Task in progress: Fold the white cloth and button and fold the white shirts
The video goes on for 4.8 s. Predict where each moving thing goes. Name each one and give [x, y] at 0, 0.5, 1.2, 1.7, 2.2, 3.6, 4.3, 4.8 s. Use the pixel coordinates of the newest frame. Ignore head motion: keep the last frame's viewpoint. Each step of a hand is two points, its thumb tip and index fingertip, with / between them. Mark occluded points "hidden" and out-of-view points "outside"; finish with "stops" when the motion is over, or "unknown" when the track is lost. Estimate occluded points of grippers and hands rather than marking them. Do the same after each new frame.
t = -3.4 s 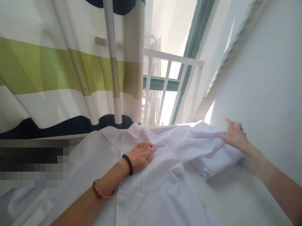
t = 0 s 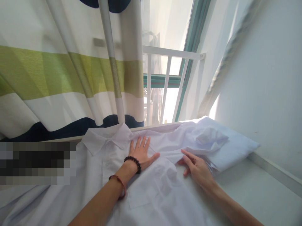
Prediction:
white collared button-up shirt: [124, 187] [125, 184] [127, 181] [127, 180] [128, 190] hidden [126, 193] [124, 196]
left hand: [158, 153]/[150, 139] [147, 133]/[150, 131] [150, 126]/[150, 125] [153, 137]/[154, 135] [156, 154]/[153, 141] [159, 153]/[153, 141] [154, 142]/[155, 147] [156, 146]/[154, 146]
right hand: [181, 154]/[179, 149] [174, 159]/[171, 155] [177, 155]/[178, 147] [180, 157]/[179, 153] [183, 158]/[177, 153] unknown

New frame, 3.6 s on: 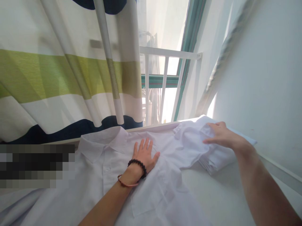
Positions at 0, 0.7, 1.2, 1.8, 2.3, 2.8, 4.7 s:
white collared button-up shirt: hidden [127, 192] [124, 196] [119, 202] [114, 211] [120, 209] [128, 201]
left hand: [158, 152]/[152, 141] [153, 141]/[154, 147] [155, 146]/[153, 146] [156, 192]/[151, 165] [119, 171]/[126, 170] [135, 185]/[130, 195] [94, 221]/[96, 213]

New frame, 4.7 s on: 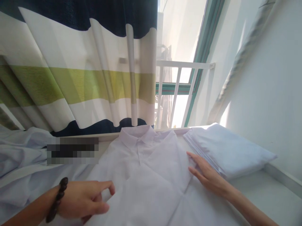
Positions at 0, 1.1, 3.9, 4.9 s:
white collared button-up shirt: [141, 187] [148, 183] [139, 190] [139, 189]
left hand: [117, 194]/[117, 191] [160, 146]/[158, 144] [160, 134]/[158, 133] [170, 154]/[172, 146]
right hand: [190, 167]/[186, 153] [200, 173]/[199, 157] [195, 169]/[188, 167] [197, 169]/[186, 164]

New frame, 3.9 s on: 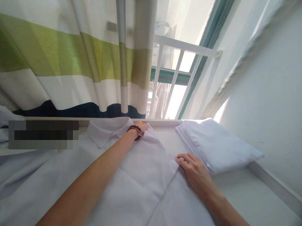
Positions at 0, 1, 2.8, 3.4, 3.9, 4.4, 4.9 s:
white collared button-up shirt: [118, 182] [118, 182] [122, 187] [121, 187] [121, 187] [128, 178] [129, 174]
left hand: [150, 124]/[148, 123] [158, 146]/[161, 138] unknown
right hand: [182, 164]/[175, 162] [183, 164]/[173, 158] [191, 167]/[180, 160] [156, 142]/[159, 134] [162, 147]/[165, 136] [179, 172]/[179, 157] [175, 175]/[175, 159]

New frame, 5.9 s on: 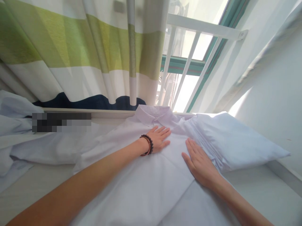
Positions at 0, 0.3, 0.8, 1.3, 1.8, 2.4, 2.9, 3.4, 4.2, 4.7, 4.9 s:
white collared button-up shirt: [152, 173] [150, 179] [146, 185] [137, 194] [135, 185] [137, 188] [137, 187] [139, 189] [141, 189] [142, 185] [142, 185]
left hand: [169, 142]/[170, 133] [160, 149]/[162, 139] [127, 163]/[134, 148] [59, 225]/[56, 213] [83, 174]/[81, 176] [58, 199]/[61, 185] [80, 167]/[79, 169] [103, 142]/[102, 145] [104, 174]/[110, 151] [113, 162]/[113, 160] [107, 170]/[111, 164]
right hand: [183, 154]/[185, 142] [182, 156]/[185, 144] [154, 151]/[161, 138] [131, 155]/[135, 141] [115, 170]/[117, 154] unknown

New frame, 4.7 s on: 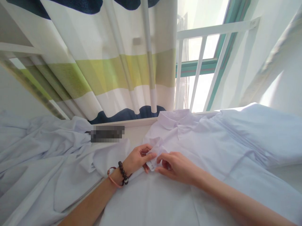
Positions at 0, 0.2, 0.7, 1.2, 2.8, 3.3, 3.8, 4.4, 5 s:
left hand: [158, 155]/[155, 155] [156, 161]/[156, 157] [157, 156]/[154, 151] [154, 159]/[160, 152] [162, 163]/[157, 170] [159, 162]/[155, 172] unknown
right hand: [156, 168]/[160, 169] [156, 169]/[163, 169] [164, 158]/[171, 161] [165, 155]/[172, 156] [164, 157]/[166, 158] [163, 163]/[162, 167] [162, 162]/[162, 162] [164, 163]/[166, 162] [166, 163]/[168, 160]

